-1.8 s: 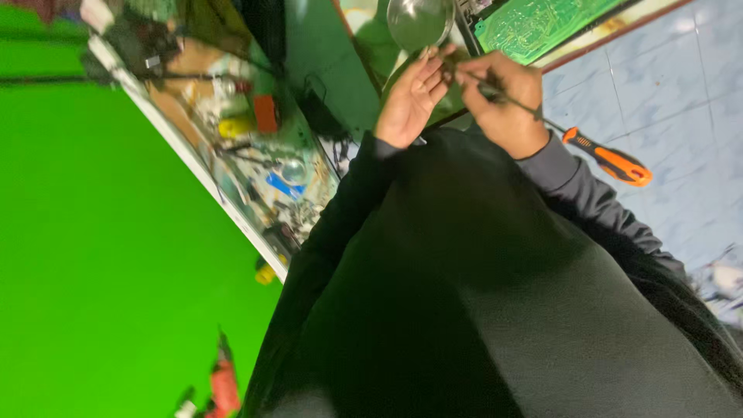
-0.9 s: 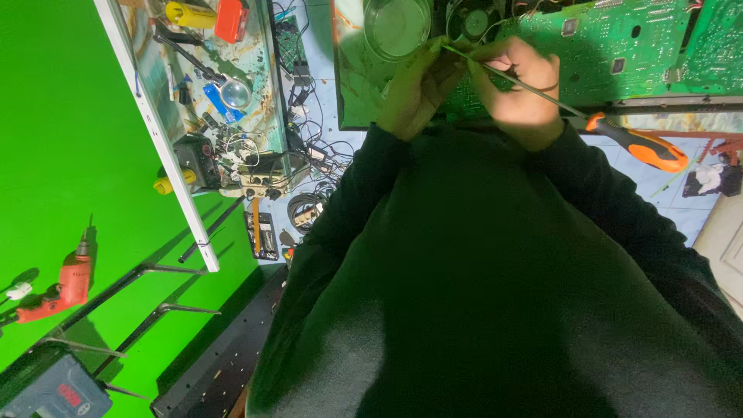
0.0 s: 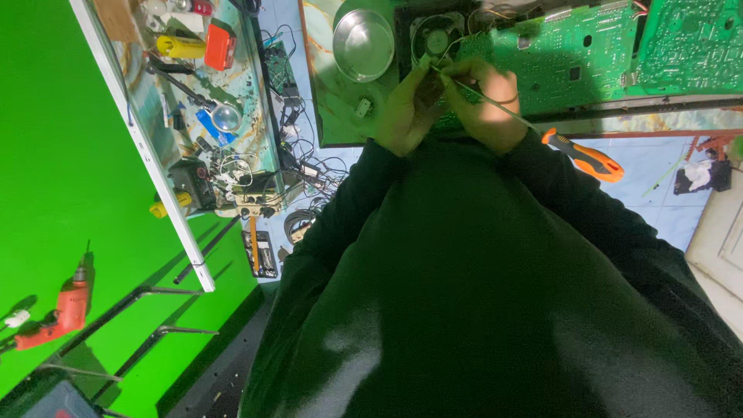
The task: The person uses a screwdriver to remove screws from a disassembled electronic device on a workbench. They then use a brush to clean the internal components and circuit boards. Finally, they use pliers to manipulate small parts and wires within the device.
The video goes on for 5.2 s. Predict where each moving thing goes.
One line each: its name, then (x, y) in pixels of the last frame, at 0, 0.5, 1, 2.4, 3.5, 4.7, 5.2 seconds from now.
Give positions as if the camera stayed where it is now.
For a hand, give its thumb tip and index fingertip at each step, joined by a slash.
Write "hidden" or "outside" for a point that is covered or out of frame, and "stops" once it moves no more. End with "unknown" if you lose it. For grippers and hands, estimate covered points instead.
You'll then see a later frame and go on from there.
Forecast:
orange and black screwdriver: (564, 145) (568, 150) (528, 115) (485, 113) (467, 117) (419, 67) (403, 74)
left hand: (420, 67)/(438, 67) (423, 73)/(440, 67) (405, 86)/(402, 70) (426, 92)/(414, 78) (419, 86)/(416, 57) (416, 76)/(421, 58) (414, 84)/(413, 69)
right hand: (446, 86)/(449, 74) (450, 83)/(454, 75) (436, 75)/(436, 72) (425, 80)/(426, 73) (425, 85)/(428, 83) (412, 73)/(421, 55) (401, 83)/(402, 63)

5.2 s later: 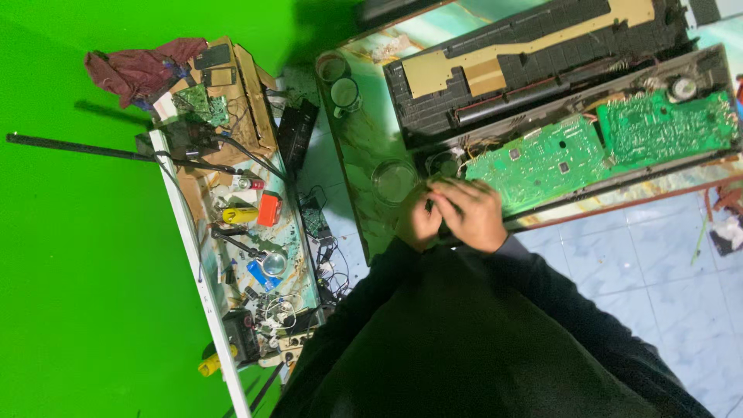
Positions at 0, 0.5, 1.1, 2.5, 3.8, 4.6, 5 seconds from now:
orange and black screwdriver: (434, 193) (452, 179) (451, 185) (433, 206) (432, 195) (441, 205) (448, 195)
left hand: (441, 199)/(439, 190) (454, 190)/(446, 173) (452, 191)/(450, 176) (441, 202)/(436, 190) (435, 199)/(432, 184) (444, 198)/(444, 182) (448, 193)/(446, 185)
right hand: (438, 197)/(436, 184) (462, 191)/(456, 175) (459, 193)/(450, 178) (441, 210)/(431, 199) (437, 203)/(434, 186) (449, 207)/(432, 198) (457, 194)/(441, 180)

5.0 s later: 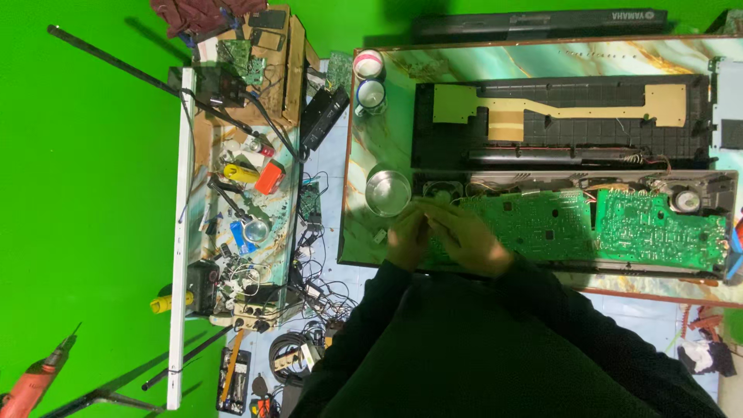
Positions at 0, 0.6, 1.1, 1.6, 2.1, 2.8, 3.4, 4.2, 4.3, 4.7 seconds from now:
orange and black screwdriver: (425, 221) (425, 221) (417, 227) (412, 231) (412, 227) (443, 266) (455, 336) (538, 366) (562, 368) (609, 381)
left hand: (428, 219)/(429, 211) (424, 226)/(432, 210) (422, 229)/(427, 226) (420, 230)/(435, 218) (420, 228)/(428, 218) (456, 273)/(452, 269) (471, 346)/(470, 345) (556, 379)/(552, 366) (580, 379)/(576, 373) (634, 391)/(624, 386)
right hand: (430, 223)/(420, 204) (428, 229)/(422, 211) (408, 231)/(412, 212) (406, 232)/(411, 221) (419, 237)/(428, 215) (492, 279)/(492, 273) (527, 342)/(529, 338) (617, 399)/(609, 375) (647, 405)/(636, 378) (704, 413)/(694, 392)

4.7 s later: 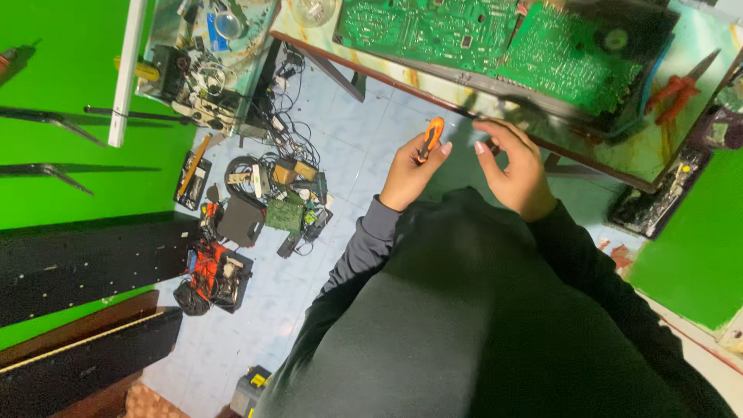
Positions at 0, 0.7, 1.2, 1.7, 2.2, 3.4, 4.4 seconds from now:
orange and black screwdriver: (432, 138) (367, 118) (351, 103) (426, 97) (501, 90) (507, 21) outside
long green circuit board: (427, 26) (427, 26) (427, 26) (427, 26) (427, 26) outside outside
short green circuit board: (569, 58) (569, 58) (569, 58) (569, 58) (569, 58) (578, 25) outside
left hand: (446, 148)/(445, 150) (381, 121)/(386, 130) (358, 106)/(365, 104) (426, 103)/(435, 85) (489, 92)/(514, 62) (490, 22)/(506, 1) outside
right hand: (478, 148)/(477, 124) (415, 119)/(415, 96) (395, 106)/(400, 88) (461, 91)/(466, 91) (533, 105)/(543, 75) (591, 43)/(590, 31) outside

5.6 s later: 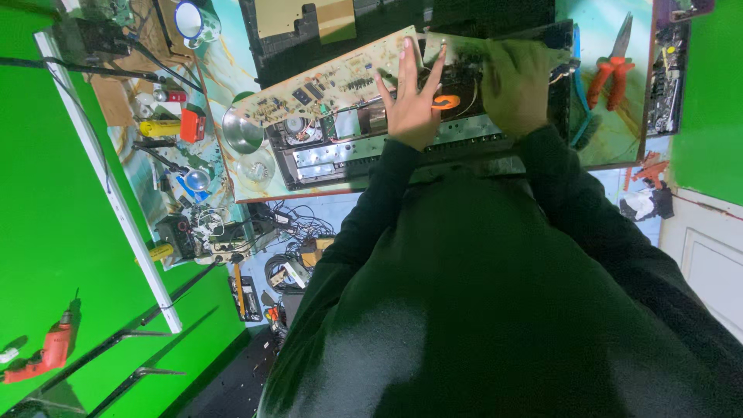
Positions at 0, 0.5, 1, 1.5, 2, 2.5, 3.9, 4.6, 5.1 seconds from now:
orange and black screwdriver: (440, 102) (446, 99) (442, 112) (432, 129) (448, 151) (458, 145) (455, 155) stops
long green circuit board: (330, 84) (326, 83) (327, 90) (330, 89) (315, 91) stops
short green circuit board: (493, 56) (495, 53) (497, 67) (493, 72) (493, 72) (493, 72) (493, 72) hidden hidden
left hand: (428, 103)/(440, 51) (426, 99)/(441, 48) (429, 114)/(437, 67) (422, 131)/(430, 101) (442, 152)/(446, 133) (443, 155)/(454, 138) (429, 241)/(428, 237) (430, 318)/(430, 315) (372, 363)/(374, 356)
right hand: (489, 71)/(490, 50) (466, 112)/(481, 66) (468, 119)/(479, 78) (467, 130)/(471, 99) (466, 157)/(471, 146) (476, 147)/(482, 143) (473, 254)/(471, 251) (474, 328)/(475, 324) (402, 370)/(402, 366)

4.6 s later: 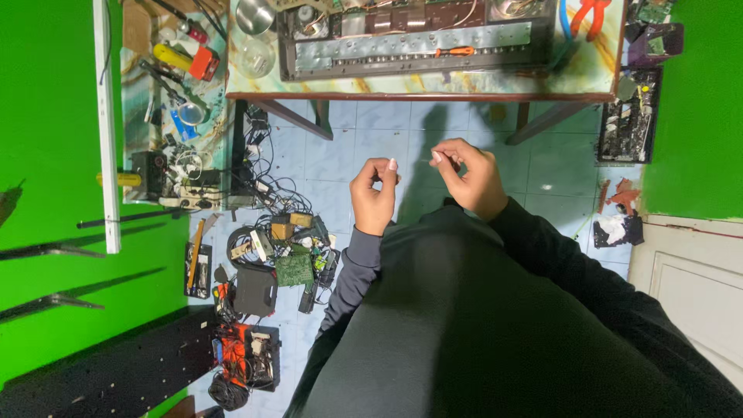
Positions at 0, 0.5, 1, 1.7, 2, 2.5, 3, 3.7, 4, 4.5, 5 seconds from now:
left hand: (393, 162)/(393, 166) (320, 219)/(324, 218) (275, 257)/(277, 258) (250, 200)/(253, 202) (238, 169)/(243, 169) (197, 104)/(200, 106) (220, 66)/(221, 63) (265, 68)/(264, 70) (267, 70)/(266, 72) (270, 75)/(271, 71) (254, 58)/(252, 58)
right hand: (437, 156)/(438, 155) (352, 210)/(352, 207) (305, 242)/(305, 239) (264, 170)/(263, 166) (258, 136)/(257, 131) (230, 72)/(232, 67) (233, 34)/(228, 28) (262, 69)/(269, 65) (261, 74)/(268, 67) (264, 74)/(276, 77) (264, 69)/(276, 63)

